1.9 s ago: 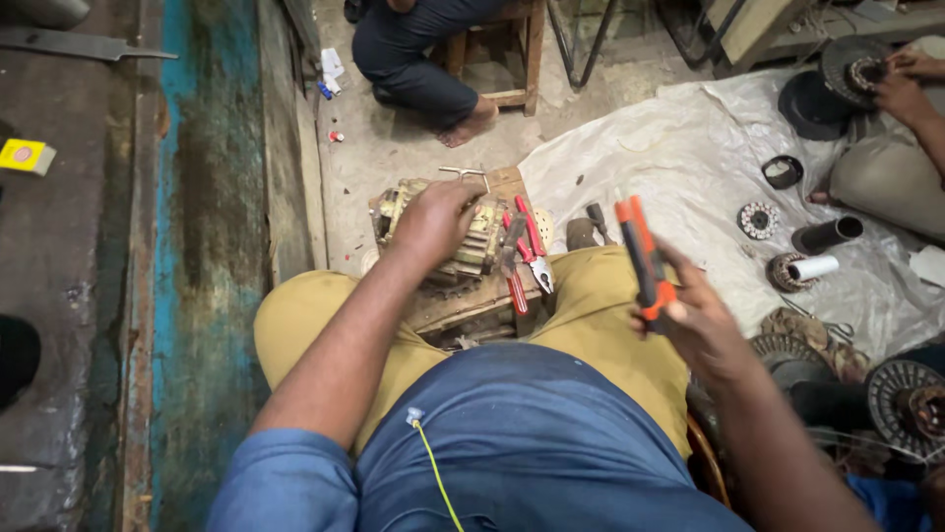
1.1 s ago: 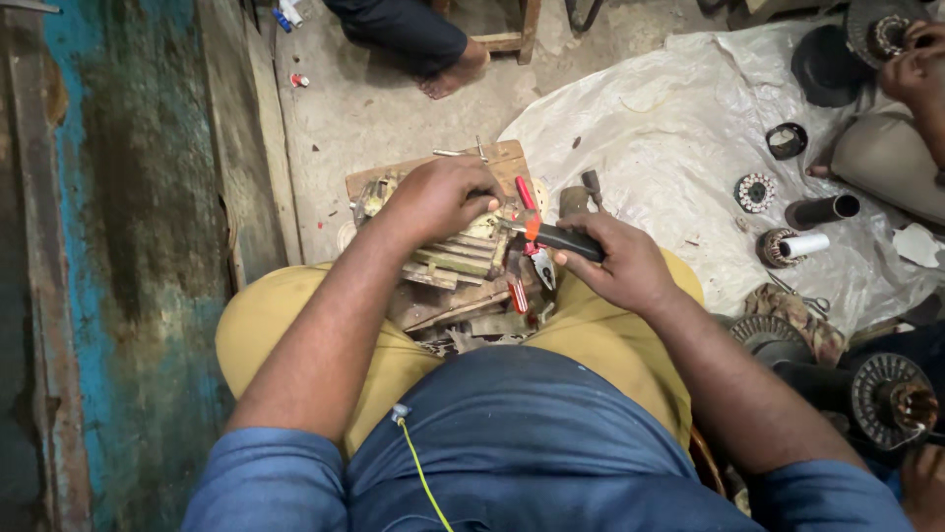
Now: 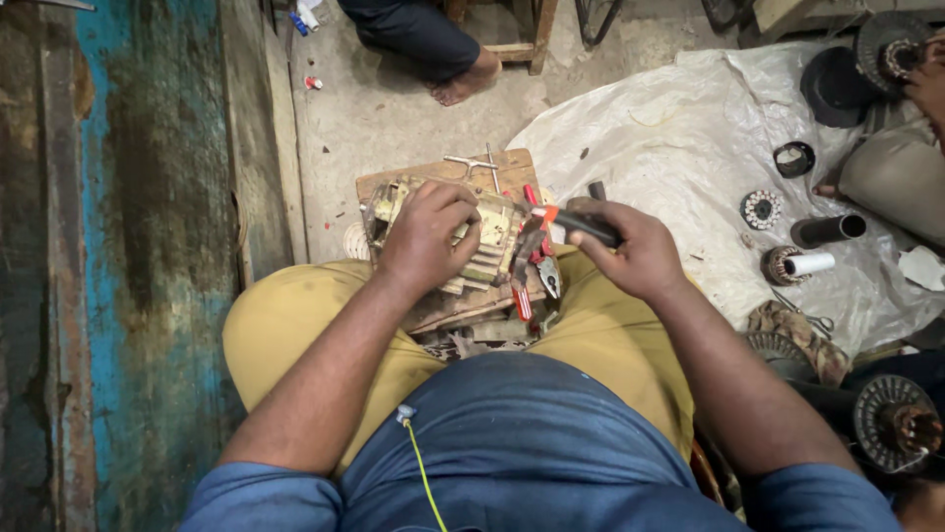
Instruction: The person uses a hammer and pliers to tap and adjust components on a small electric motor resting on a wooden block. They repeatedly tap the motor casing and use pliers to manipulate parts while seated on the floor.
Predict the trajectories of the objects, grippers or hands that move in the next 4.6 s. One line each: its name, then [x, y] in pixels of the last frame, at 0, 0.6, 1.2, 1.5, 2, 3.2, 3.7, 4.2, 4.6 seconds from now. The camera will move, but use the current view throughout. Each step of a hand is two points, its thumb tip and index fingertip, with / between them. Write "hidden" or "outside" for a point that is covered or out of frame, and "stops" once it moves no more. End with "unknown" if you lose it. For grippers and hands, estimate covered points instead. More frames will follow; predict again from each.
orange and black utility knife: [571, 222] [552, 234] [547, 236] [547, 237] [548, 239] [569, 208] [512, 189] [512, 182] [513, 178]
left hand: [475, 226]/[472, 216] [508, 254]/[499, 219] [514, 263]/[499, 222] [510, 259]/[498, 220] [508, 257]/[499, 218] [496, 258]/[487, 221] [500, 254]/[486, 219] stops
right hand: [574, 239]/[581, 209] [559, 258]/[542, 213] [566, 265]/[538, 224] [575, 268]/[540, 231] [563, 271]/[543, 227] [557, 232]/[562, 203] [512, 211]/[518, 182] [512, 210]/[519, 179] [513, 203]/[522, 174]

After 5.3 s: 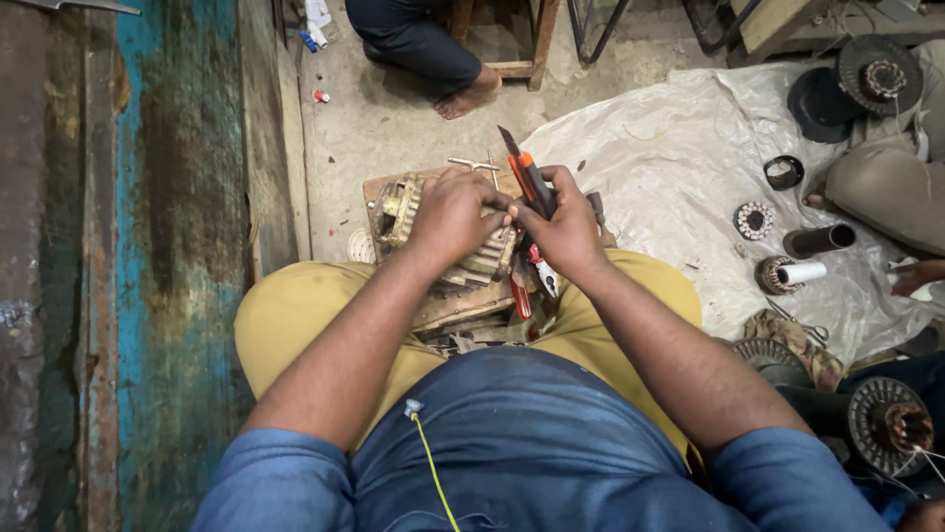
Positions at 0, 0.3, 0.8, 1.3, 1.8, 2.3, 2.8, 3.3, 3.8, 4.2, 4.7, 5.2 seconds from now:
orange and black utility knife: [532, 182] [538, 180] [555, 234] [533, 289] [531, 281] [525, 278] [532, 280] [545, 292] [566, 303] [547, 297] [534, 289] [526, 278]
left hand: [510, 220]/[501, 210] [509, 215]/[493, 211] [491, 212]/[484, 205] [495, 208]/[489, 194] [502, 215]/[495, 200] [502, 216]/[497, 203] [500, 213]/[497, 200] [495, 211]/[492, 198] [500, 199]/[482, 195] [483, 201]/[475, 197] [485, 205]/[478, 197] [490, 206]/[487, 199]
right hand: [512, 206]/[532, 180] [514, 203]/[528, 181] [561, 235]/[559, 201] [533, 286]/[537, 234] [532, 287]/[538, 231] [521, 278]/[531, 225] [533, 277]/[533, 228] [551, 291]/[544, 234] [575, 307]/[571, 254] [554, 305]/[550, 249] [534, 294]/[537, 233] [526, 278]/[528, 225]

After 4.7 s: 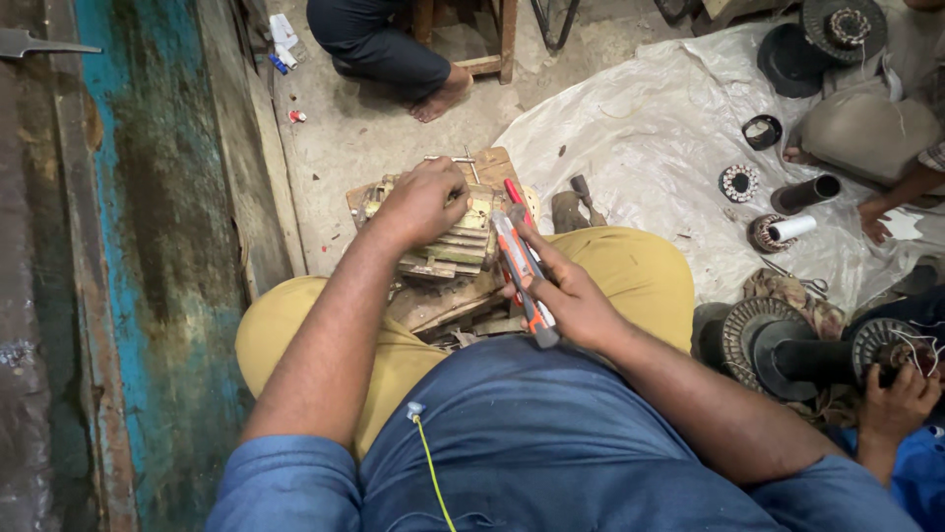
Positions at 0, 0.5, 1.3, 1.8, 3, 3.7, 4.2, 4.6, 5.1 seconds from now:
orange and black utility knife: [524, 278] [515, 269] [518, 269] [519, 271] [519, 261] stops
right hand: [524, 282]/[520, 223] [515, 269]/[511, 217] [518, 266]/[516, 214] [516, 268]/[515, 217] [519, 253]/[508, 208] stops

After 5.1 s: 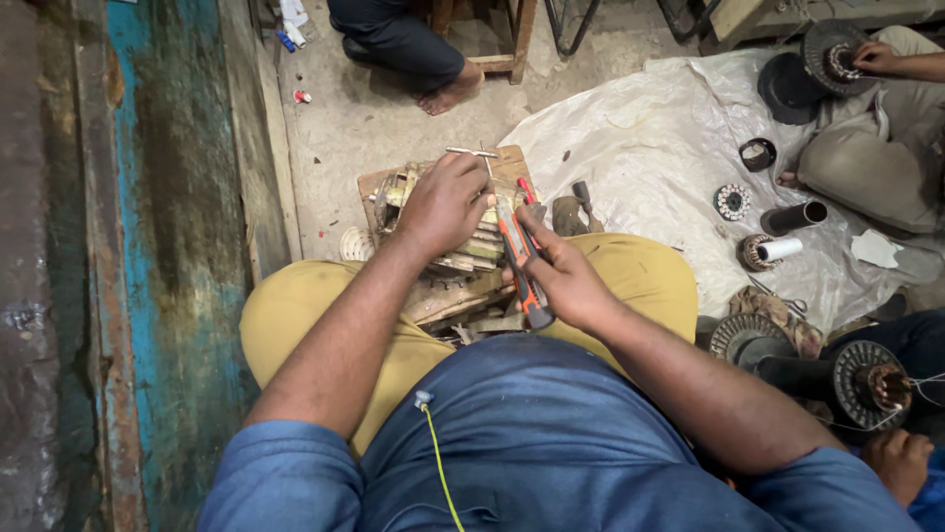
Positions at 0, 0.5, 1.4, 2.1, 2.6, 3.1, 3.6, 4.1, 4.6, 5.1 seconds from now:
orange and black utility knife: [523, 265] [553, 274] [571, 228] [568, 235] [565, 218] [575, 223] [551, 213] [548, 206] [568, 211] [545, 207]
left hand: [490, 199]/[483, 187] [486, 196]/[482, 187] [488, 201]/[483, 187] [485, 195]/[479, 184] [492, 194]/[487, 184] [513, 188]/[509, 175] [506, 190]/[505, 182] [511, 189]/[509, 175] [506, 189]/[502, 181] [504, 190]/[501, 180]
right hand: [524, 259]/[520, 210] [556, 280]/[546, 222] [576, 249]/[565, 205] [574, 259]/[568, 214] [586, 239]/[567, 207] [592, 245]/[578, 214] [572, 231]/[549, 203] [582, 226]/[549, 195] [592, 230]/[570, 202] [569, 227]/[542, 197]

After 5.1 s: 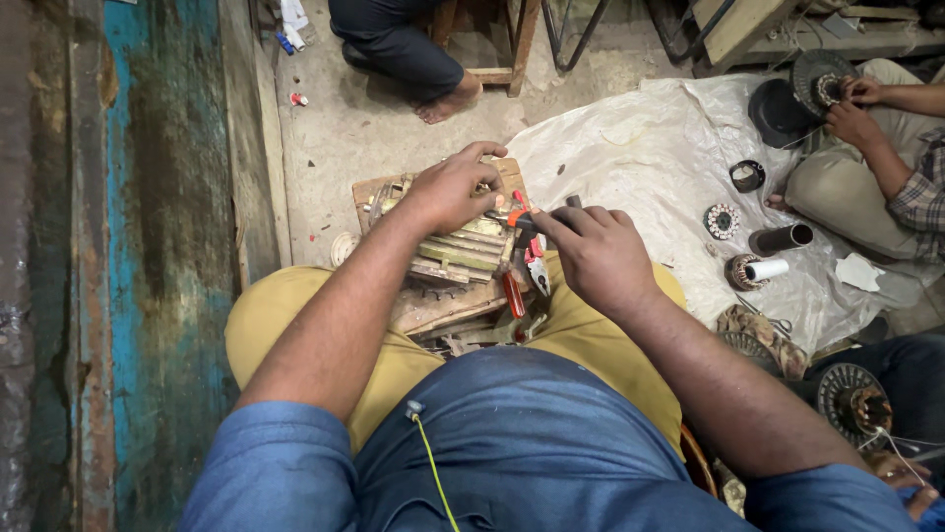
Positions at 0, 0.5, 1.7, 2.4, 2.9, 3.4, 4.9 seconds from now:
orange and black utility knife: [539, 222] [547, 226] [614, 257] [600, 249] [602, 249] [603, 252] [609, 254]
left hand: [499, 203]/[496, 193] [501, 204]/[499, 193] [485, 212]/[488, 194] [477, 202]/[465, 194] [486, 203]/[472, 194] [483, 208]/[476, 202] [496, 188]/[482, 187]
right hand: [562, 242]/[536, 212] [578, 248]/[549, 214] [619, 277]/[620, 248] [606, 271]/[611, 240] [607, 272]/[611, 240] stops

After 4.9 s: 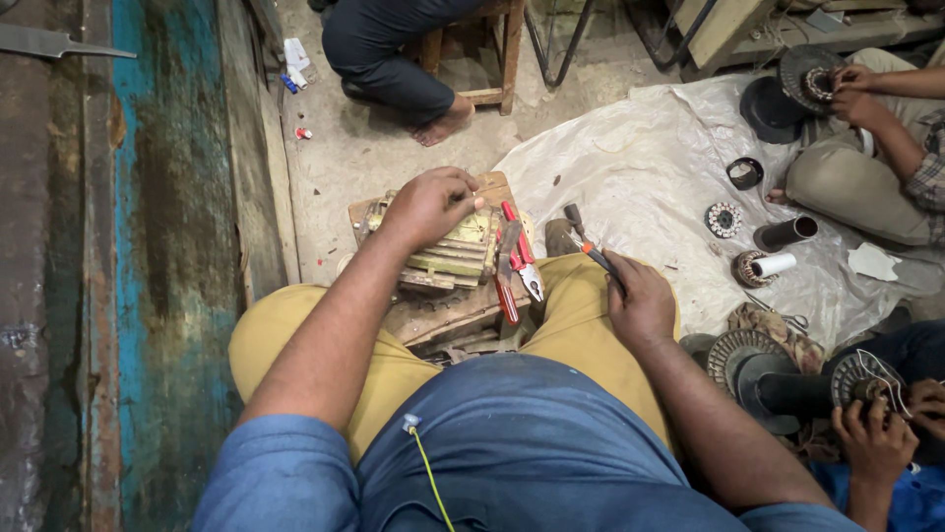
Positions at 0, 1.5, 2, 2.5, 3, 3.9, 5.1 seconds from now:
orange and black utility knife: [602, 262] [541, 223] [541, 226] [525, 225] [529, 224] [556, 224] [528, 220]
right hand: [610, 280]/[608, 252] [568, 238]/[540, 215] [564, 241]/[542, 220] [555, 239]/[521, 219] [560, 234]/[525, 213] [576, 237]/[554, 215] [552, 230]/[524, 213]

